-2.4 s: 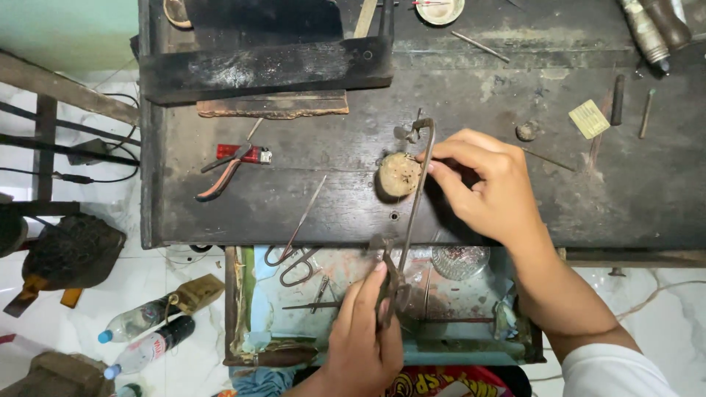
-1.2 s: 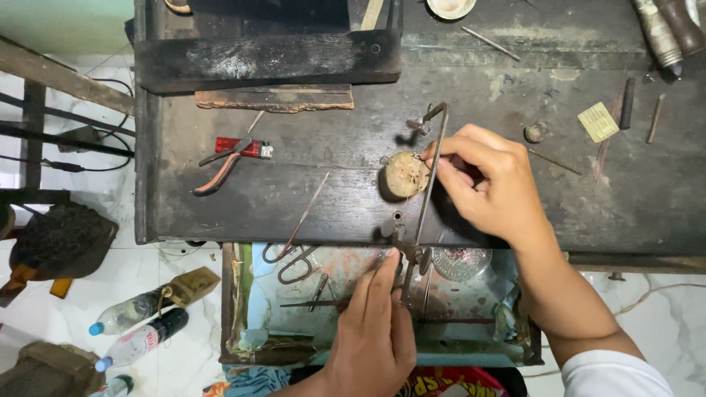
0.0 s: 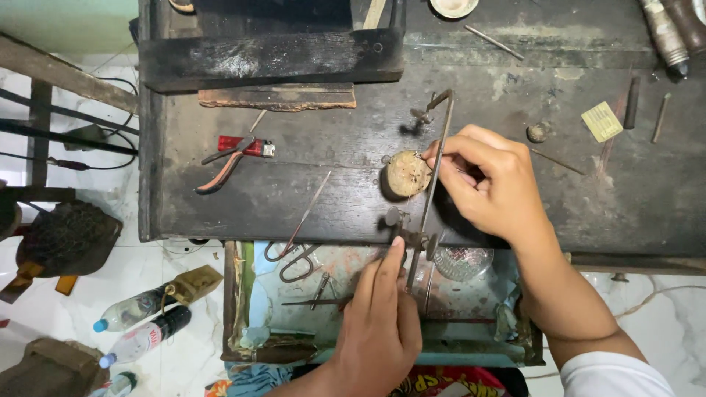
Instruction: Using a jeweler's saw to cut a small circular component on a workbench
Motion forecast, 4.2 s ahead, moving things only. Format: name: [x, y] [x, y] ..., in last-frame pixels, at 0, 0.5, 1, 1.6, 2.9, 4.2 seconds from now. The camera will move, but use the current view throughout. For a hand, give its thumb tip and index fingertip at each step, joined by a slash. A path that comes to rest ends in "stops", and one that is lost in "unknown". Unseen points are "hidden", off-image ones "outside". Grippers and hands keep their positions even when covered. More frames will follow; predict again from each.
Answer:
jeweler's saw: [428, 205] [417, 211] [423, 193] [430, 190] [424, 202] [430, 185]
small thin metal workpiece: [426, 159] [433, 163] [435, 174] stops
left hand: [403, 290]/[400, 242] [391, 307]/[384, 261] [394, 268]/[398, 232] [397, 267]/[400, 229] [398, 279]/[399, 241] [403, 261]/[404, 225]
right hand: [439, 159]/[429, 161] [439, 162]/[434, 163] [439, 178]/[440, 175] stops

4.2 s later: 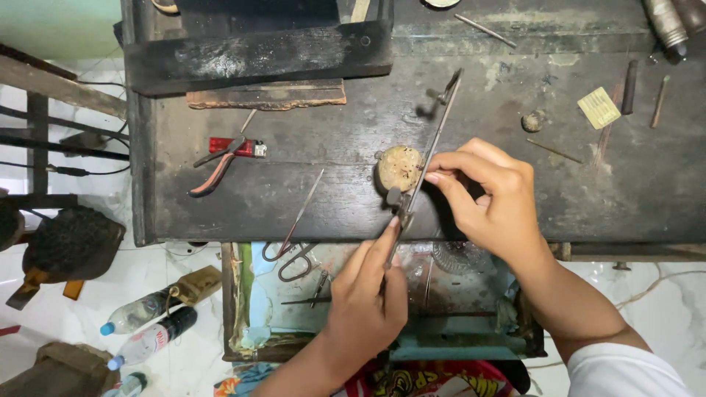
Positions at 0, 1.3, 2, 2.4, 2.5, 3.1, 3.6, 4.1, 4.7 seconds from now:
jeweler's saw: [420, 180] [414, 201] [416, 194] [421, 179] [408, 212] [420, 188] [425, 173] [417, 191] [411, 201]
left hand: [395, 258]/[395, 221] [388, 280]/[389, 241] [388, 272]/[391, 234] [386, 262]/[395, 223] [387, 291]/[388, 251] [391, 268]/[396, 226] [388, 251]/[398, 211] [387, 268]/[392, 228] [386, 274]/[388, 237]

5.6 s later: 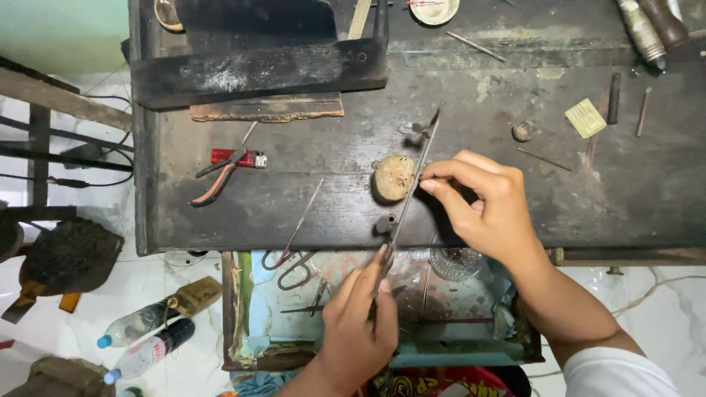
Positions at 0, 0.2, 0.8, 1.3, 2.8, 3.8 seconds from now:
jeweler's saw: [403, 214] [403, 216] [403, 211] [400, 223] [345, 215] [348, 215]
small thin metal workpiece: [420, 179] [421, 178] [420, 178] [419, 179] [408, 181] [474, 149]
left hand: [384, 285]/[385, 250] [383, 287]/[386, 249] [381, 283]/[385, 247] [381, 297]/[380, 259] [359, 281]/[356, 254] [360, 282]/[359, 258]
right hand: [424, 180]/[425, 182] [425, 179]/[425, 181] [424, 179]/[424, 181] [425, 179]/[425, 182] [416, 177]/[414, 178] [464, 150]/[464, 150]

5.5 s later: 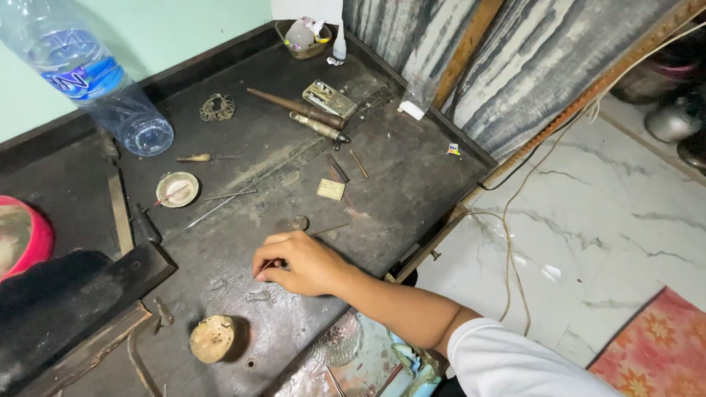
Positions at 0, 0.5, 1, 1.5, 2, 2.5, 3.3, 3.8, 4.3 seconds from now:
jeweler's saw: hidden hidden [209, 394] [242, 372] [236, 376] [224, 380] [225, 369] [224, 369] [218, 384]
small thin metal workpiece: [265, 268] [228, 323] [223, 322] [215, 321] [200, 330] [204, 330] stops
right hand: [259, 278]/[258, 275] [232, 319]/[227, 315] [227, 320]/[219, 315] [223, 311]/[214, 318] [208, 325]/[205, 329] [216, 323]/[207, 329] stops

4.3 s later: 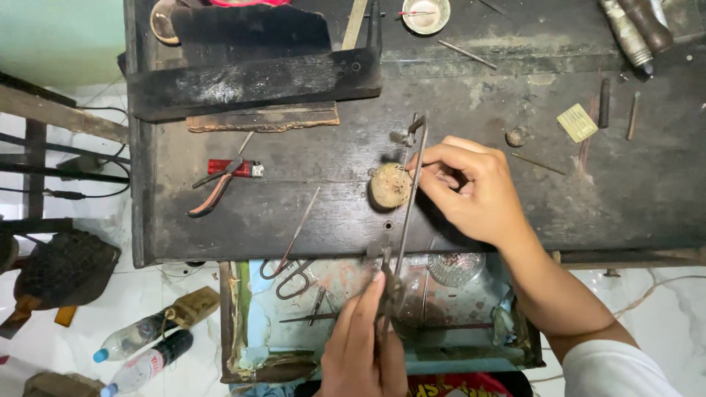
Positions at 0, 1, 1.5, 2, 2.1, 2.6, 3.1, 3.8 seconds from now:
jeweler's saw: [406, 229] [407, 203] [407, 202] [406, 204] [408, 202] [400, 211] stops
small thin metal workpiece: [408, 169] [416, 186] stops
left hand: [383, 318]/[383, 274] [378, 280]/[382, 242] [379, 281]/[384, 241] [380, 283]/[383, 240] [382, 284]/[385, 241] [377, 289]/[380, 248] [380, 296]/[380, 258] [381, 293]/[382, 256]
right hand: [424, 170]/[411, 170] [418, 185]/[418, 185] [419, 183]/[417, 182] [417, 183]/[415, 184] stops

